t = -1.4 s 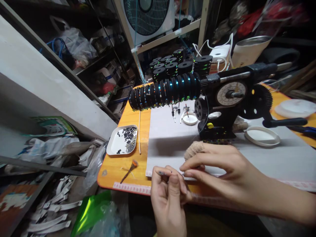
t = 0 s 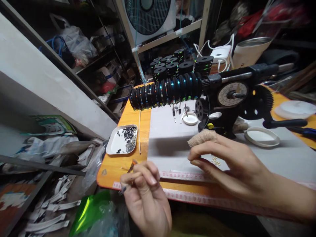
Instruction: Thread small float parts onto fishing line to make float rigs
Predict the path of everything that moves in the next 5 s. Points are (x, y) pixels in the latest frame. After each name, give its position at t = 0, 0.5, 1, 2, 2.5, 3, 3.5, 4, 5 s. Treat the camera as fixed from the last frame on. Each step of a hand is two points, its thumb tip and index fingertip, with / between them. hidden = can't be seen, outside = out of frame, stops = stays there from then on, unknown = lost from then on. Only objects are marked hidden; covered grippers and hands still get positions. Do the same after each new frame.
orange-headed bunch of line stoppers: (131, 167) (131, 167) (131, 167) (131, 167) (131, 167) (134, 166) (173, 170) (168, 172) (161, 177)
dark bunch of line stoppers: (123, 189) (141, 173) (133, 190) (156, 183) hidden hidden hidden hidden hidden
left hand: (144, 172)/(148, 183) (169, 166)/(175, 172) (171, 178)/(171, 177) (169, 179)/(168, 170) (123, 173)/(124, 165) (134, 171)/(136, 172) (174, 172)/(178, 172) (179, 169)/(177, 167) (171, 174)/(171, 178)
right hand: (196, 158)/(191, 162) (189, 165)/(182, 170) (185, 169)/(179, 176) (204, 102)/(190, 110) (189, 189)/(182, 189) (178, 178)/(171, 180) (182, 167)/(177, 171) (186, 169)/(183, 176) (186, 168)/(182, 175)

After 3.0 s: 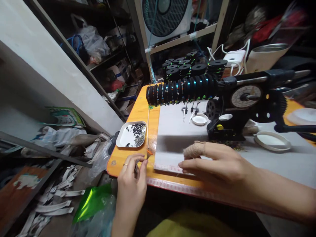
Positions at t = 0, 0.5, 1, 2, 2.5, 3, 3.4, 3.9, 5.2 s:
orange-headed bunch of line stoppers: (145, 158) (183, 163) (180, 163) (173, 167) (164, 170) (175, 168) (133, 164) (146, 162) (146, 162)
left hand: (145, 162)/(146, 164) (184, 165)/(188, 165) (191, 161)/(187, 160) (183, 165)/(181, 170) (175, 167)/(172, 172) (182, 166)/(181, 168) (140, 161)/(138, 165) unknown
right hand: (190, 168)/(184, 169) (195, 159)/(190, 161) (199, 161)/(196, 165) (198, 160)/(195, 166) (199, 163)/(191, 168) (195, 169)/(190, 170) (206, 156)/(203, 162) (196, 158)/(195, 166) (196, 157)/(194, 164)

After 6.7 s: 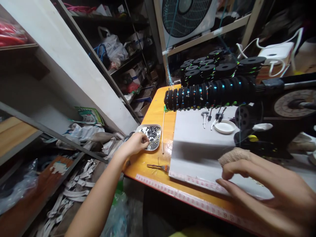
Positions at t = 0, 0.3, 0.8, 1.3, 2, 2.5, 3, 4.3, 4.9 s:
dark bunch of line stoppers: hidden hidden (197, 182) (196, 182) (179, 177) (208, 197) (189, 192) (202, 180) (184, 178)
left hand: (152, 139)/(151, 136) (157, 144)/(154, 146) (217, 179)/(202, 180) (218, 179)/(202, 183) (212, 184)/(210, 189) (239, 199)/(228, 208) (206, 180)/(197, 175) (213, 179)/(216, 186) (191, 176)/(199, 190)

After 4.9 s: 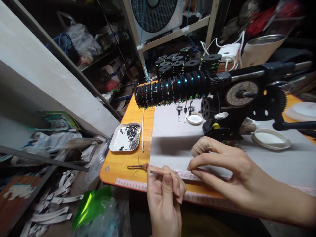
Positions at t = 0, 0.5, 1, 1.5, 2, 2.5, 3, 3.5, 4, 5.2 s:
orange-headed bunch of line stoppers: (139, 167) (139, 167) (139, 167) (139, 167) (160, 168) (186, 171) (164, 176) (165, 175) (165, 173) (141, 164)
dark bunch of line stoppers: (157, 176) (167, 173) (144, 184) hidden hidden hidden hidden hidden hidden hidden
left hand: (164, 171)/(171, 184) (175, 170)/(178, 180) (160, 173)/(163, 180) (135, 160)/(138, 159) (160, 166)/(160, 170) (188, 170)/(191, 178) (170, 170)/(175, 179) (169, 169)/(174, 179) (172, 169)/(174, 178) (159, 167)/(167, 168)
right hand: (196, 166)/(192, 174) (195, 169)/(189, 174) (200, 168)/(194, 175) (197, 169)/(193, 178) (193, 172)/(188, 176) (194, 168)/(194, 173) (194, 170)/(188, 176) (196, 171)/(189, 174) (194, 172)/(190, 171) (193, 167)/(189, 173)

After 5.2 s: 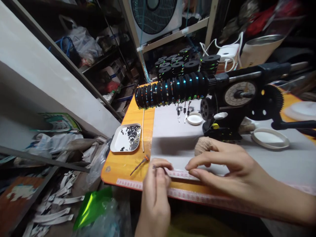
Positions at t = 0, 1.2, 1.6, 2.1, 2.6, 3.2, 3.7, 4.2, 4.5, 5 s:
dark bunch of line stoppers: hidden (169, 177) (170, 178) (152, 189) (181, 178) (188, 176) (169, 182) (171, 181) (174, 180) (165, 188)
left hand: (159, 167)/(167, 168) (175, 173)/(180, 184) (174, 174)/(182, 183) (157, 177)/(155, 178) (191, 173)/(196, 176) (194, 175)/(196, 172) (174, 177)/(181, 184) (177, 176)/(183, 184) (181, 176)/(183, 183) (169, 181)/(177, 187)
right hand: (192, 166)/(188, 172) (189, 177)/(186, 175) (194, 175)/(189, 178) (200, 170)/(194, 174) (199, 165)/(193, 173) (198, 169)/(191, 175) (197, 163)/(195, 170) (198, 163)/(195, 169) (195, 173)/(186, 173) (201, 170)/(195, 178)

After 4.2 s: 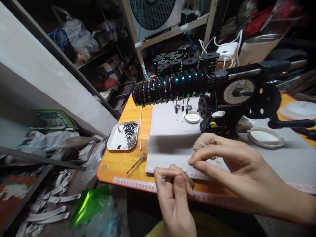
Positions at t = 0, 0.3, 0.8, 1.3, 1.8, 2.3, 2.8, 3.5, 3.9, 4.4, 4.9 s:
dark bunch of line stoppers: (167, 179) (171, 178) (162, 186) hidden hidden hidden hidden hidden hidden hidden hidden
small black float seat: hidden hidden hidden hidden hidden hidden hidden hidden (162, 173) (169, 180) (176, 185)
left hand: (174, 174)/(180, 183) (178, 174)/(180, 182) (166, 179)/(174, 185) (160, 213)/(165, 214) (160, 228)/(163, 227) (157, 226)/(164, 227) (100, 140)/(106, 137) (130, 142)/(130, 144) (156, 168)/(162, 169) (162, 175)/(169, 180) (173, 184)/(173, 184)
right hand: (195, 161)/(193, 168) (192, 172)/(183, 172) (198, 168)/(192, 177) (203, 161)/(195, 164) (193, 214)/(181, 210) unknown

